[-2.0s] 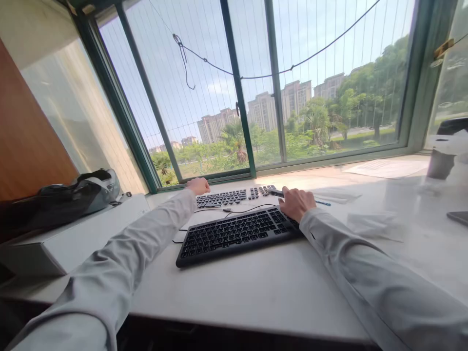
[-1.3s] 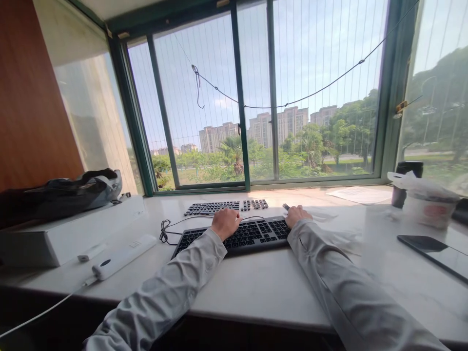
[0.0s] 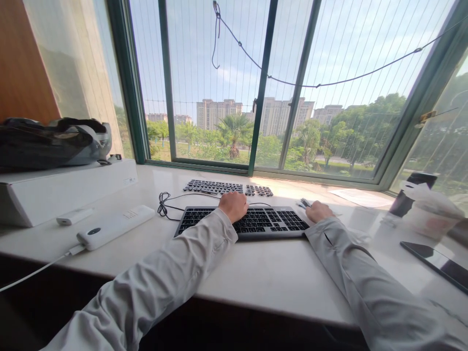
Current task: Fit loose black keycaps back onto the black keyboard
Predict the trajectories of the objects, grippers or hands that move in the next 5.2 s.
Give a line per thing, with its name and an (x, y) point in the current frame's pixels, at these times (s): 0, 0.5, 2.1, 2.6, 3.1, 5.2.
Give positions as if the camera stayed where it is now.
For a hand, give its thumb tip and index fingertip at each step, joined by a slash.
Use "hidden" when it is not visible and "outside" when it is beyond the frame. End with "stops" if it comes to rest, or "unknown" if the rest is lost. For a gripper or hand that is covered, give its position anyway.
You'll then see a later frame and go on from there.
dark gray pen-shaped tool: (306, 204) (296, 206) hidden hidden hidden (302, 210)
left hand: (249, 204)/(243, 205) (247, 203)/(241, 204) (249, 205)/(244, 206) (250, 203)/(245, 205) (249, 201)/(244, 204) (266, 209)/(264, 199)
right hand: (306, 209)/(311, 208) (295, 208)/(300, 210) unknown

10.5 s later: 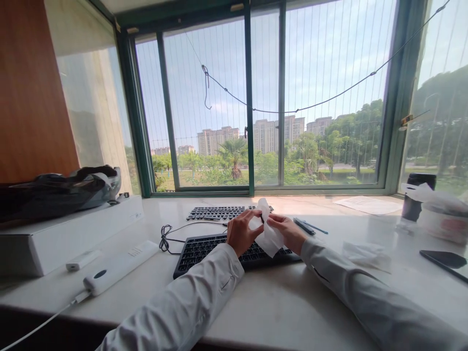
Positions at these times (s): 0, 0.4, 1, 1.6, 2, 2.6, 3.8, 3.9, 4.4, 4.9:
white tissue wipe: (268, 230) (269, 226) (264, 232) (271, 226) (269, 232) (277, 225) (276, 236) (276, 238) (272, 239) (267, 230)
left hand: (266, 224)/(263, 214) (265, 220)/(259, 208) (259, 221)/(255, 210) (265, 221)/(259, 210) (267, 225)/(265, 211) (268, 226)/(265, 213) (272, 232)/(268, 221) (269, 230)/(267, 221) (270, 228)/(265, 219) (267, 226)/(265, 217)
right hand: (266, 220)/(261, 217) (268, 218)/(263, 213) (264, 224)/(261, 219) (271, 213)/(266, 215) (268, 218)/(263, 218) (276, 210)/(273, 211) (267, 222)/(264, 222) (267, 222)/(264, 222) (266, 218)/(261, 220) (268, 225)/(260, 217)

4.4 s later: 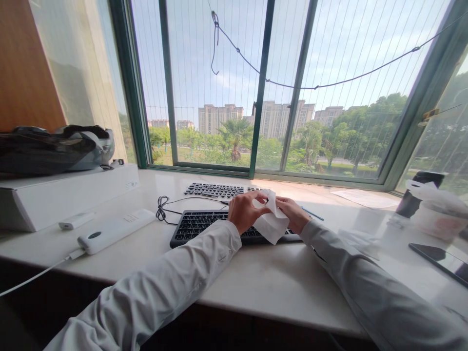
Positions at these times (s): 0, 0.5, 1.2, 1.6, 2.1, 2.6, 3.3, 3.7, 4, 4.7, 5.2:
white tissue wipe: (271, 219) (268, 210) (271, 211) (271, 215) (272, 217) (273, 218) (271, 212) (274, 217) (273, 216) (321, 196) hidden
right hand: (268, 198)/(262, 200) (270, 205)/(262, 197) (271, 205)/(262, 198) (269, 201)/(262, 201) (269, 203)/(262, 202) (270, 202)/(264, 202) (271, 205)/(263, 200) (270, 204)/(265, 204) (270, 201)/(265, 204) (322, 196)/(327, 191) (276, 197)/(270, 200)

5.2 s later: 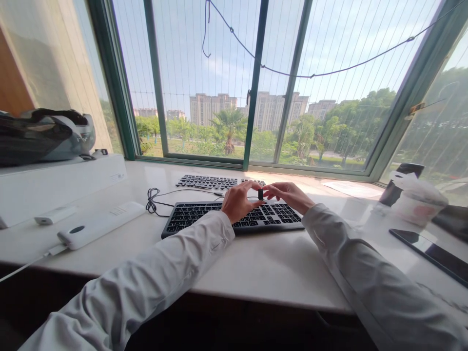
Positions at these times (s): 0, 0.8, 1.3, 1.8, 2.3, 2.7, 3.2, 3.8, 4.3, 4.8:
right hand: (269, 187)/(263, 191) (264, 197)/(260, 199) (266, 196)/(258, 194) (266, 195)/(261, 194) (262, 196)/(257, 195) stops

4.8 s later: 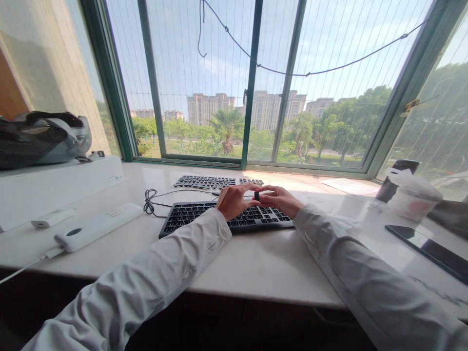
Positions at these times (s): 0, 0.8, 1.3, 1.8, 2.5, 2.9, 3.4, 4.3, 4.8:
right hand: (260, 197)/(257, 192) (258, 197)/(258, 197) (259, 197)/(258, 197) (259, 199)/(258, 199) (260, 195)/(259, 196) (256, 201)/(257, 206) (254, 204)/(256, 209) (257, 197)/(258, 199) (259, 198)/(261, 199)

